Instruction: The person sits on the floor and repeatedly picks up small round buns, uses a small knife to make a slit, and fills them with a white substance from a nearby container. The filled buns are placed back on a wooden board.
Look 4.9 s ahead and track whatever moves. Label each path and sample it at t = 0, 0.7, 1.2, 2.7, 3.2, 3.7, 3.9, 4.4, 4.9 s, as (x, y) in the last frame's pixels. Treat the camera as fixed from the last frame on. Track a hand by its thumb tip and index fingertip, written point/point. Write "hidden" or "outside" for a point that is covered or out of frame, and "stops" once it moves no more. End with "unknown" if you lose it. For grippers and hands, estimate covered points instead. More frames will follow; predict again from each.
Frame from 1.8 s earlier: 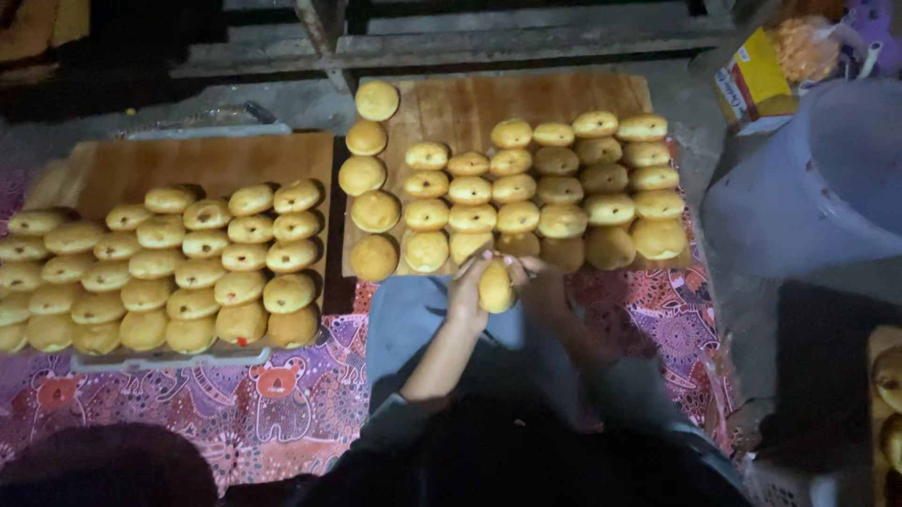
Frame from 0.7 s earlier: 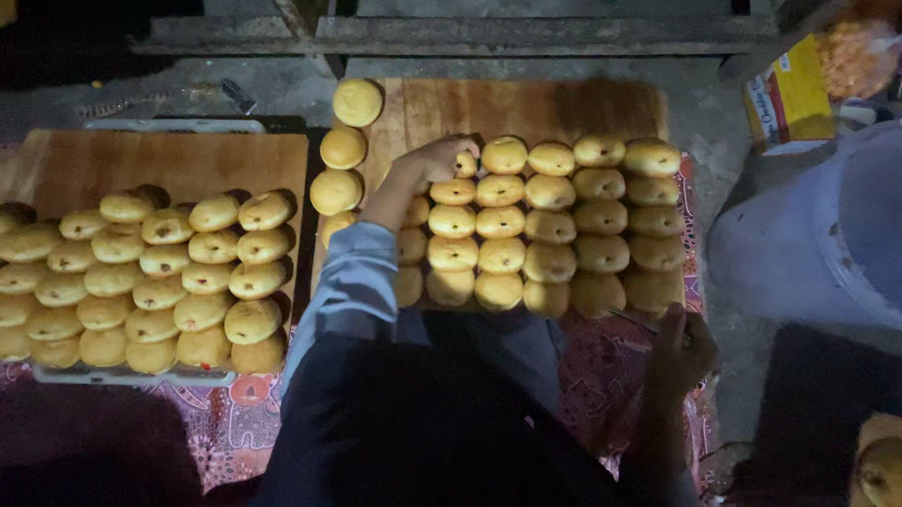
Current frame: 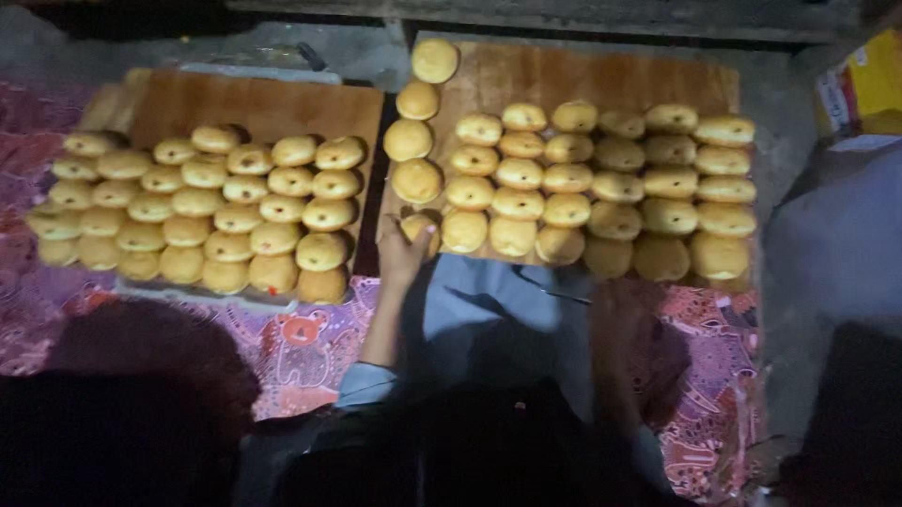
round golden bun: (419, 232) (439, 311) (470, 325) (459, 347) (451, 323) (390, 265) (364, 252) (401, 217) (403, 225)
round golden bun: (416, 180) (416, 180) (416, 180) (416, 180) (416, 180) (416, 180) (416, 180) (416, 180) (422, 162)
small metal knife: (567, 296) (468, 319) hidden (490, 346) (504, 315) (517, 284) (539, 303) (580, 341) (543, 327)
left hand: (428, 228)/(400, 220) (455, 293)/(461, 273) (472, 290)/(477, 283) (468, 313)/(472, 302) (465, 291)/(467, 282) (398, 285)/(401, 231) (366, 269)/(370, 214) (399, 236)/(409, 202) (435, 180)/(403, 150)
right hand: (595, 277)/(595, 284) (474, 311)/(483, 315) (486, 314)/(496, 329) (497, 328)/(497, 334) (474, 298)/(478, 305) (543, 274)/(541, 283) (594, 288)/(583, 289) (607, 328)/(604, 341) (570, 315)/(572, 318)

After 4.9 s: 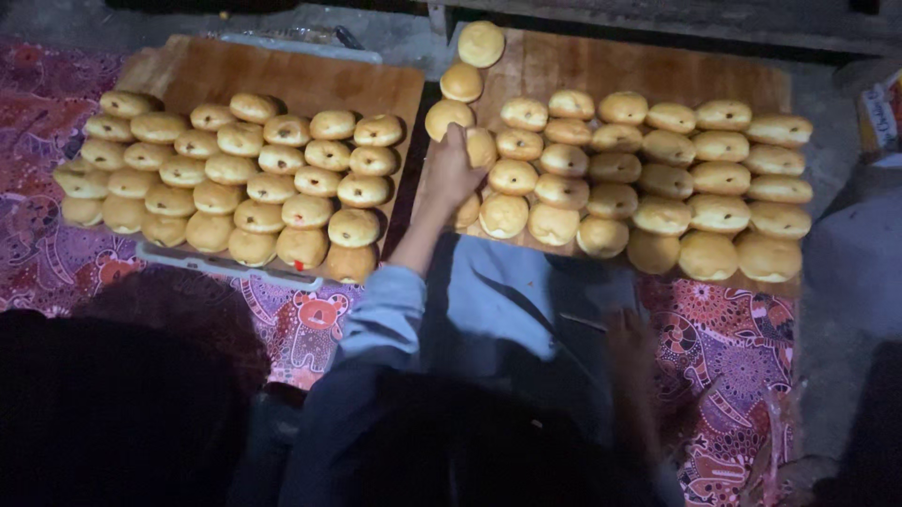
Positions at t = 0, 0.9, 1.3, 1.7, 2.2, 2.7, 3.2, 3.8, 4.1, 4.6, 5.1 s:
round golden bun: (475, 148) (513, 288) (528, 289) (524, 287) (503, 272) (460, 167) (471, 170) stops
round golden bun: (448, 118) (448, 118) (448, 118) (448, 118) (448, 118) (448, 118) (454, 124) (487, 202) (497, 236) (526, 277) (531, 277)
small metal knife: (585, 323) (547, 301) hidden hidden hidden (602, 243) (636, 286) (549, 234) (536, 257) hidden hidden
left hand: (485, 168)/(457, 135) (508, 270)/(519, 258) (513, 263)/(522, 254) (509, 263)/(516, 252) (514, 265)/(502, 240) (459, 194)/(471, 162) (451, 132)/(423, 121) (464, 186)/(474, 173) (500, 226)/(498, 203) (528, 242)/(541, 237) (524, 256)/(524, 244)
right hand: (614, 311)/(615, 315) (553, 288)/(553, 295) (555, 279)/(556, 279) (545, 259)/(547, 270) (524, 239)/(526, 249) (639, 220)/(636, 227) (672, 274)/(665, 282) (555, 240)/(565, 237) (545, 247)/(554, 255) (558, 248)/(553, 256) (556, 250)/(561, 266)

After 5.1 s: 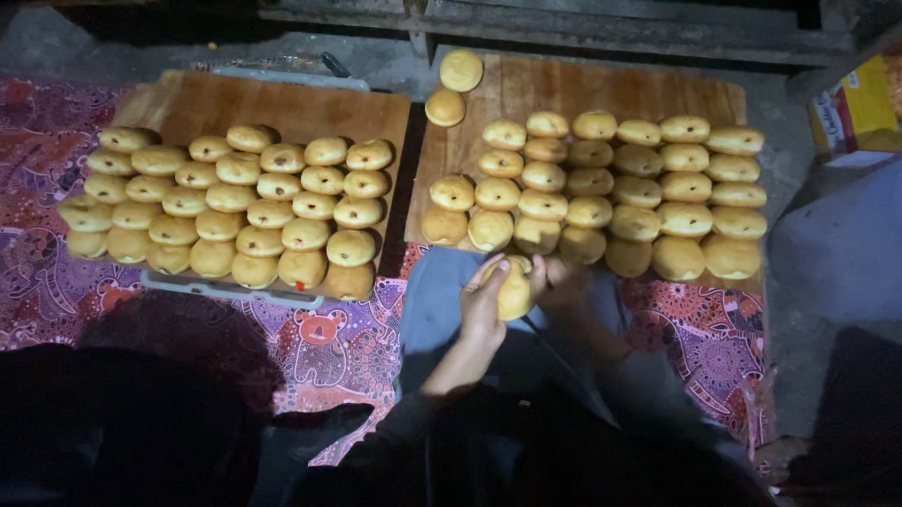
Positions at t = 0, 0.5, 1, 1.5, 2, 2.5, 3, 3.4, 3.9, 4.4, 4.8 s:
round golden bun: (512, 289) (519, 287) (469, 194) (457, 155) stops
round golden bun: (445, 108) (445, 108) (445, 108) (444, 108) (498, 135) (505, 248) (496, 250) (510, 273) (503, 271) (512, 277) (525, 277)
small metal knife: hidden hidden (585, 239) (575, 241) (563, 242) (551, 244) (553, 271) (538, 286) (535, 278) (549, 276) (568, 253)
left hand: (505, 268)/(505, 256) (515, 263)/(514, 253) (472, 219)/(472, 178) (448, 143)/(443, 126) (493, 155)/(479, 117) (489, 232)/(493, 209) (479, 233)/(478, 222) (514, 257)/(512, 237) (506, 249)/(510, 238) (519, 253)/(516, 242) (517, 254)/(517, 245)
right hand: (535, 260)/(541, 276) (534, 253)/(535, 263) (616, 227)/(613, 233) (703, 276)/(690, 285) (605, 260)/(609, 252) (567, 246)/(565, 240) (558, 278)/(568, 272) (535, 274)/(549, 286) (529, 265)/(540, 277) (536, 258)/(539, 274) (543, 260)/(547, 271)

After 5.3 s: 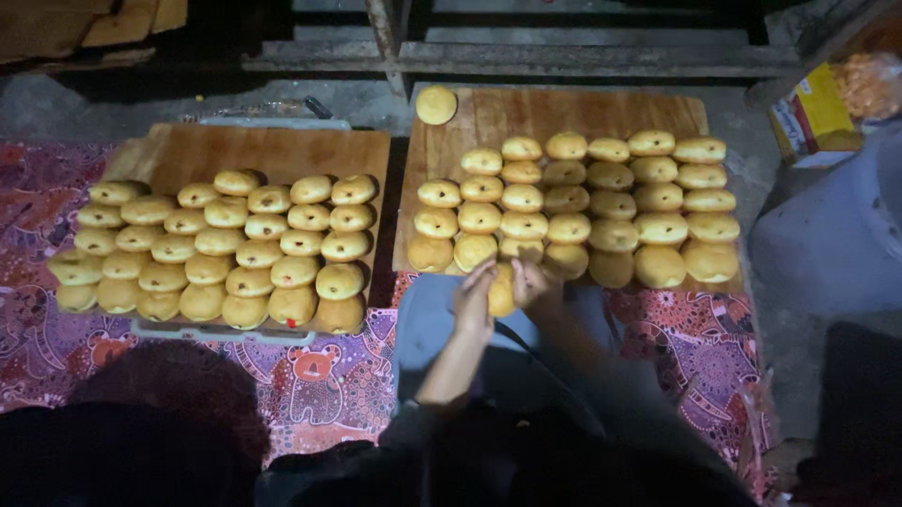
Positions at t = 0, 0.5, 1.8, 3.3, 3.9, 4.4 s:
round golden bun: (499, 289) (445, 168) (440, 163) stops
round pale golden bun: (435, 104) (435, 104) (481, 208) (477, 285) (483, 301) (443, 233)
small metal knife: (566, 250) (582, 228) (536, 224) (520, 299) hidden hidden
left hand: (499, 269)/(497, 258) (449, 187)/(456, 158) (451, 189)/(470, 181) (462, 264)/(476, 244) (476, 278)/(479, 267) (456, 257)/(430, 207)
right hand: (515, 266)/(516, 270) (616, 213)/(625, 215) (545, 237)/(549, 231) (517, 306)/(527, 294) (510, 282)/(512, 294) (476, 243)/(481, 218)

